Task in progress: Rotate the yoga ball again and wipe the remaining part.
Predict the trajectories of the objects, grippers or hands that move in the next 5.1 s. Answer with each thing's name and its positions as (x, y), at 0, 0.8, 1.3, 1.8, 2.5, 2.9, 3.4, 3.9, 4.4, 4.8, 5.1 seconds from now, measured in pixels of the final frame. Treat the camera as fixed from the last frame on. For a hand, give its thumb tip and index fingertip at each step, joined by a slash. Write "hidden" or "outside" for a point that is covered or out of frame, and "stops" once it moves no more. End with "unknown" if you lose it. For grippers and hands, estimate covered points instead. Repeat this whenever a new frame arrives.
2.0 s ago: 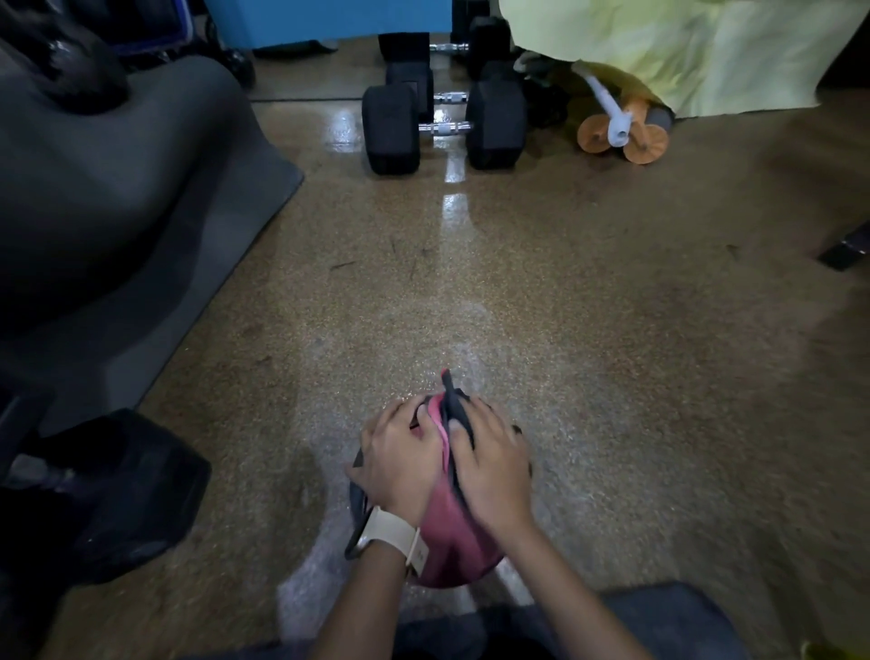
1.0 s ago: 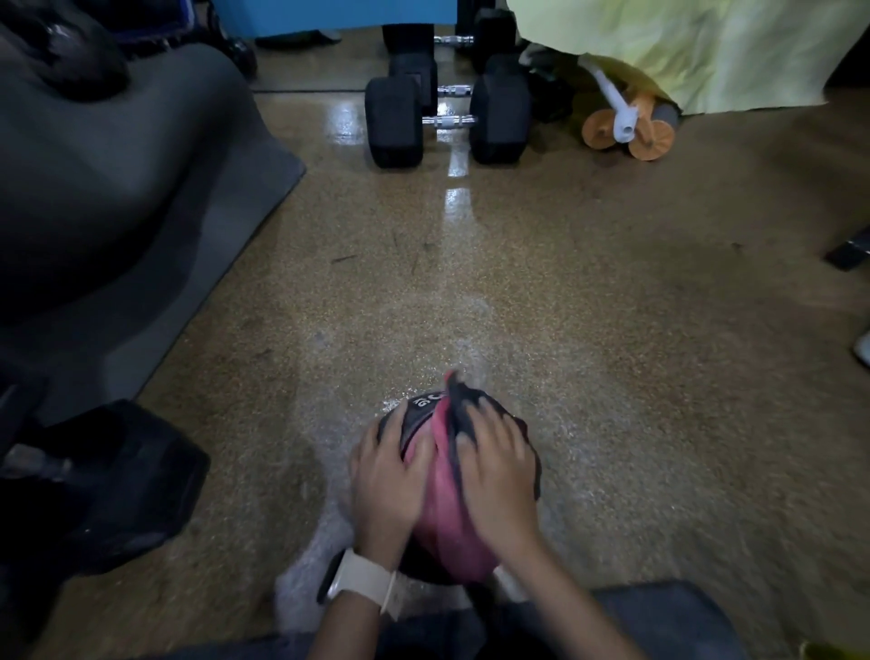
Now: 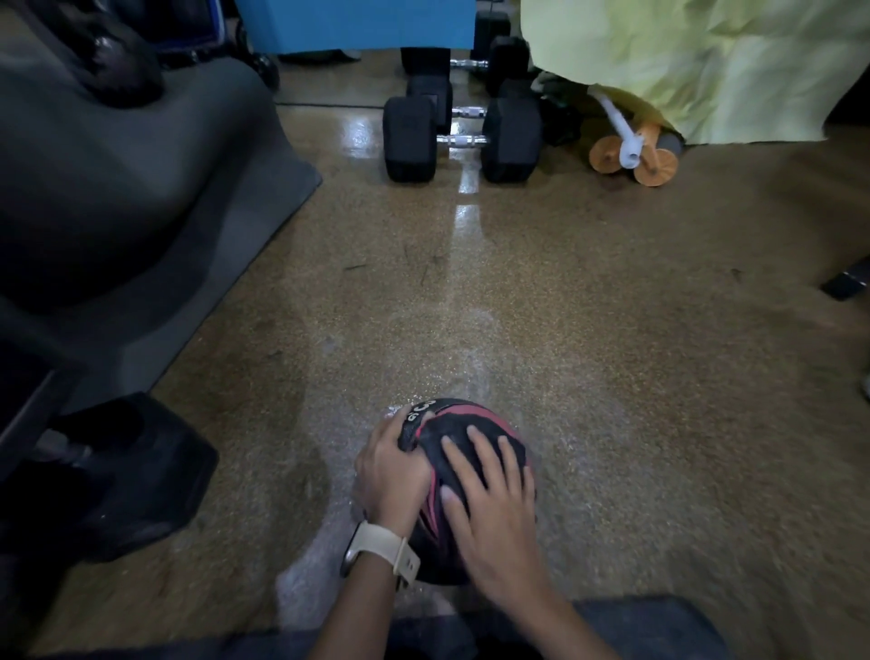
pink and black medicine ball: (444, 491) (443, 491) (444, 484) (443, 489) (451, 487) (455, 488) (454, 484) (451, 478) stops
dark gray and pink cloth: (466, 460) (471, 454) (476, 461) (498, 469) (504, 432) (478, 432) (483, 420) (474, 413) (480, 426) (477, 414) (484, 434)
left hand: (423, 423)/(412, 404) (418, 414)/(404, 406) (417, 408)/(405, 402) (418, 417)/(409, 404) (420, 435)/(402, 415) (454, 403)/(450, 394) (449, 411)/(437, 397) (430, 400)/(420, 395) (422, 423)/(416, 397) (448, 401)/(441, 390) (443, 400)/(439, 389)
right hand: (444, 487)/(443, 440) (448, 477)/(449, 432) (481, 474)/(484, 430) (496, 460)/(484, 432) (496, 417)/(484, 413) (477, 412)/(473, 391) (487, 398)/(477, 397) (462, 422)/(466, 397) (476, 423)/(477, 410) (477, 402)/(471, 393) (481, 419)/(477, 399)

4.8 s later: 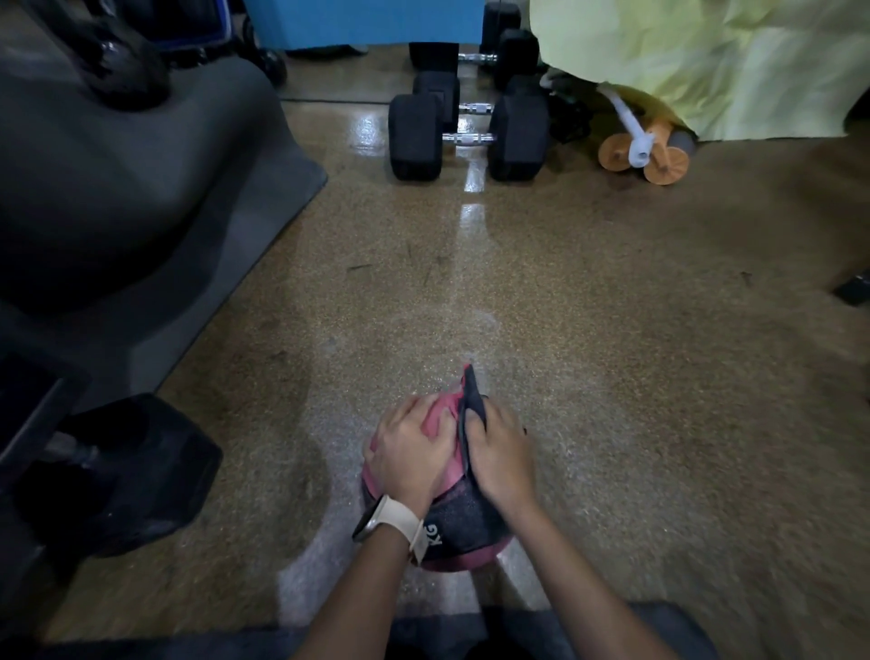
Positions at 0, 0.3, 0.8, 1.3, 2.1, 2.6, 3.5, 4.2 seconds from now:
dark gray and pink cloth: (474, 422) (481, 442) (469, 418) (487, 420) (472, 451) (466, 423) (455, 419) (468, 452)
left hand: (445, 409)/(440, 396) (441, 408)/(438, 395) (426, 404)/(425, 393) (436, 430)/(422, 402) (437, 402)/(434, 389) (431, 405)/(429, 392) (424, 400)/(425, 386) (421, 398)/(425, 387)
right hand: (474, 410)/(470, 400) (478, 429)/(475, 407) (472, 402)/(470, 396) (482, 401)/(478, 404) (463, 437)/(469, 409) (464, 404)/(458, 397) (445, 398)/(444, 395) (452, 453)/(449, 411)

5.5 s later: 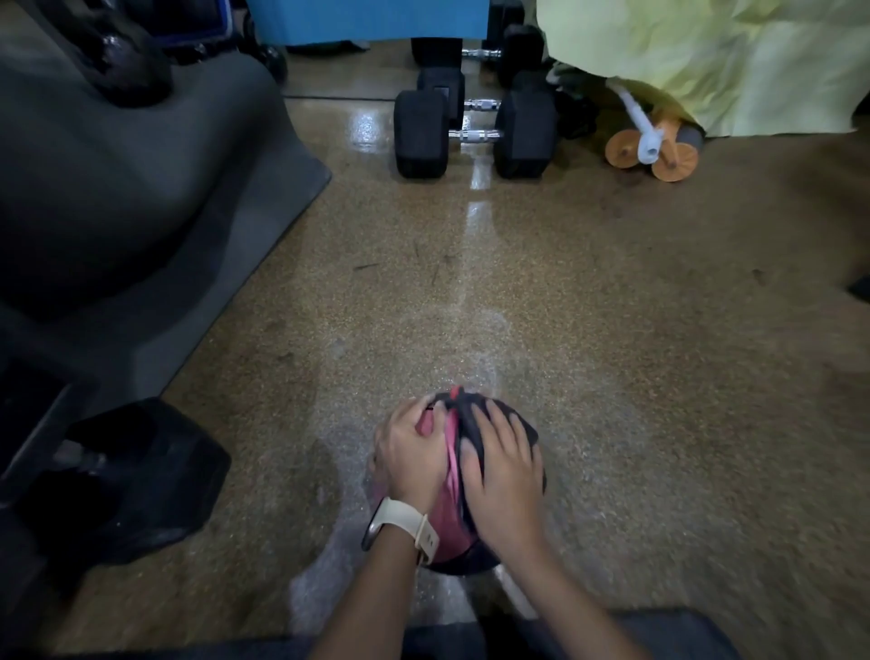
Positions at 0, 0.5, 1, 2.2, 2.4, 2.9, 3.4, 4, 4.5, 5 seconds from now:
pink and black medicine ball: (455, 484) (454, 480) (462, 479) (456, 473) (456, 473) (456, 469) (455, 463) (454, 467) stops
dark gray and pink cloth: (485, 448) (482, 452) (499, 469) (487, 453) (482, 431) (480, 421) (472, 412) (474, 454) (498, 454) (493, 454)
left hand: (439, 403)/(438, 396) (435, 399)/(434, 391) (435, 408)/(432, 394) (443, 390)/(443, 383) (455, 391)/(443, 384) (448, 384)/(439, 381) (447, 372)/(439, 376) (442, 379)/(438, 380) (453, 388)/(463, 377) (457, 387)/(447, 383)
right hand: (469, 449)/(471, 418) (464, 452)/(467, 416) (497, 448)/(493, 416) (475, 444)/(481, 417) (479, 400)/(481, 398) (479, 389)/(476, 385) (463, 401)/(469, 386) (459, 467)/(467, 422) (475, 460)/(484, 427) (478, 449)/(483, 414)

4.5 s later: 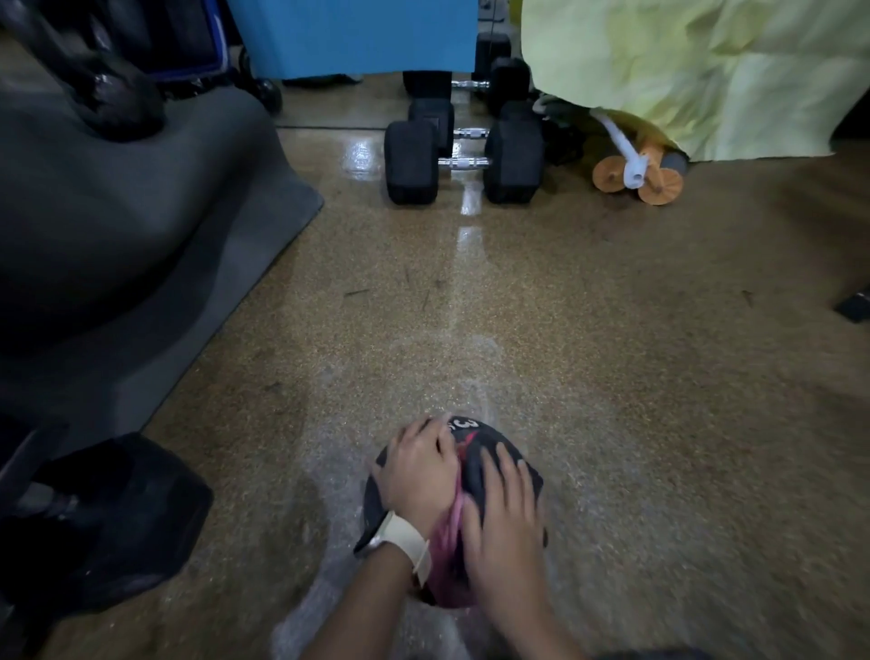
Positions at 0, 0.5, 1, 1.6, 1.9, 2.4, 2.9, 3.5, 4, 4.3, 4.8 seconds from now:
pink and black medicine ball: (453, 512) (449, 507) (447, 501) (438, 492) (436, 505) (440, 523) (441, 508) (442, 532) (446, 559) (449, 558) (451, 550)
dark gray and pink cloth: (489, 491) (484, 492) (490, 512) (490, 456) (468, 473) (506, 461) (449, 449) (446, 467) (469, 521) (465, 489) (478, 513)
left hand: (441, 423)/(454, 409) (446, 421)/(437, 414) (430, 413)/(425, 409) (408, 411)/(414, 414) (404, 435)/(408, 427) (380, 459)/(391, 466) (415, 439)/(415, 423) (405, 466)/(412, 436) (414, 507)/(415, 461) (420, 505)/(421, 460) (422, 493)/(428, 452)
right hand: (465, 499)/(475, 462) (467, 488)/(474, 449) (486, 489)/(493, 452) (497, 426)/(487, 434) (475, 439)/(465, 434) (486, 453)/(466, 477) (448, 426)/(440, 425) (431, 462)/(430, 449) (446, 538)/(443, 480) (450, 480)/(453, 462) (449, 529)/(452, 481)

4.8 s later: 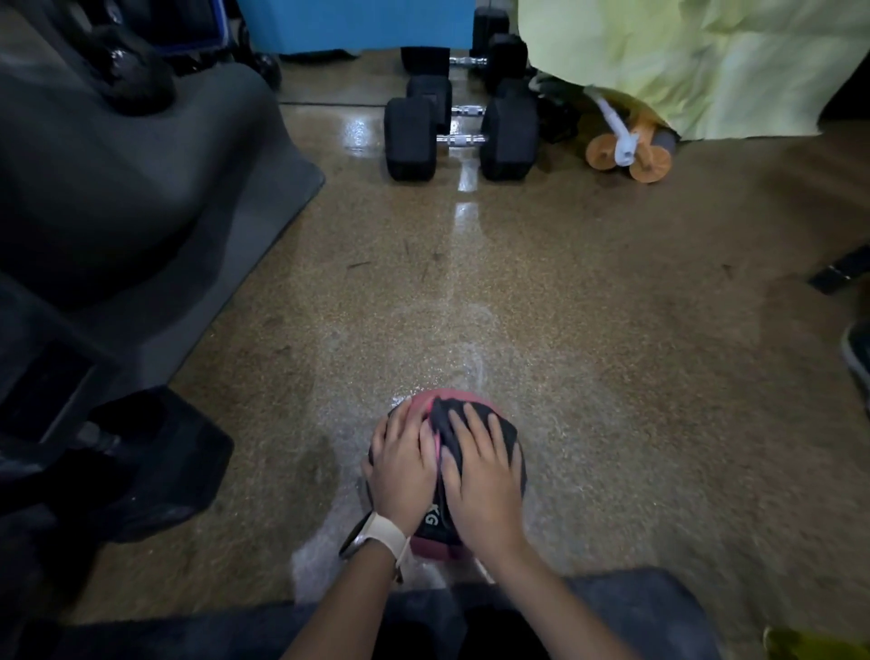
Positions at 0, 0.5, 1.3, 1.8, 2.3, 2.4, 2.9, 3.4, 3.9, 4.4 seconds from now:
pink and black medicine ball: (446, 475) (439, 470) (443, 468) (446, 465) (448, 468) (449, 469) (458, 455) (456, 457) (452, 454) (452, 446)
dark gray and pink cloth: (469, 441) (459, 437) (471, 411) (476, 425) (481, 436) (481, 436) (489, 422) (482, 407) (481, 400) (488, 399)
left hand: (421, 426)/(426, 397) (412, 421)/(416, 396) (418, 414)/(422, 391) (415, 410)/(411, 391) (431, 399)/(439, 371) (448, 399)/(456, 378) (453, 384)/(456, 375) (450, 384)/(449, 376) (437, 378)/(436, 369) (437, 396)/(433, 373)
right hand: (444, 451)/(448, 417) (438, 441)/(435, 414) (460, 390)/(454, 399) (467, 409)/(463, 396) (459, 438)/(459, 413) (461, 439)/(463, 406) (479, 412)/(475, 389) (487, 385)/(481, 376) (478, 390)/(477, 383) (493, 386)/(484, 385)

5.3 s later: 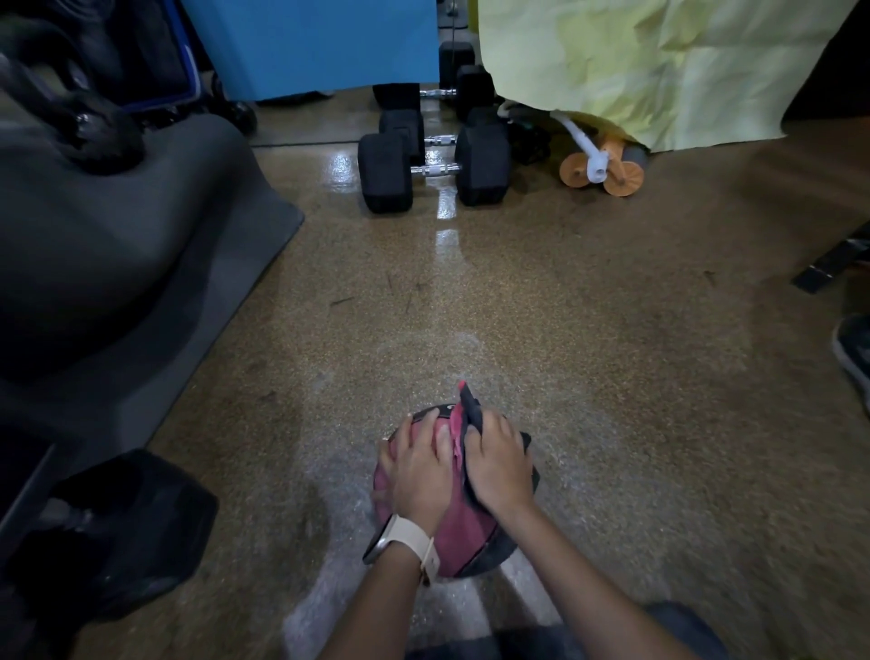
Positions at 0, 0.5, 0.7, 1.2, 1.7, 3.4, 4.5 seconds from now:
pink and black medicine ball: (451, 491) (446, 484) (444, 482) (445, 484) (446, 491) (442, 478) (433, 526)
dark gray and pink cloth: (474, 438) (465, 435) (484, 472) (468, 459) (473, 450) (483, 420) (462, 480)
left hand: (436, 423)/(432, 408) (424, 416)/(426, 404) (421, 414)/(423, 400) (421, 417)/(423, 405) (427, 428)/(430, 411) (394, 421)/(402, 414) (399, 468)/(407, 443)
right hand: (472, 435)/(470, 419) (452, 432)/(451, 407) (476, 476)/(471, 437) (455, 443)/(452, 420) (467, 433)/(460, 418) (455, 410)/(443, 411) (455, 463)/(446, 445)

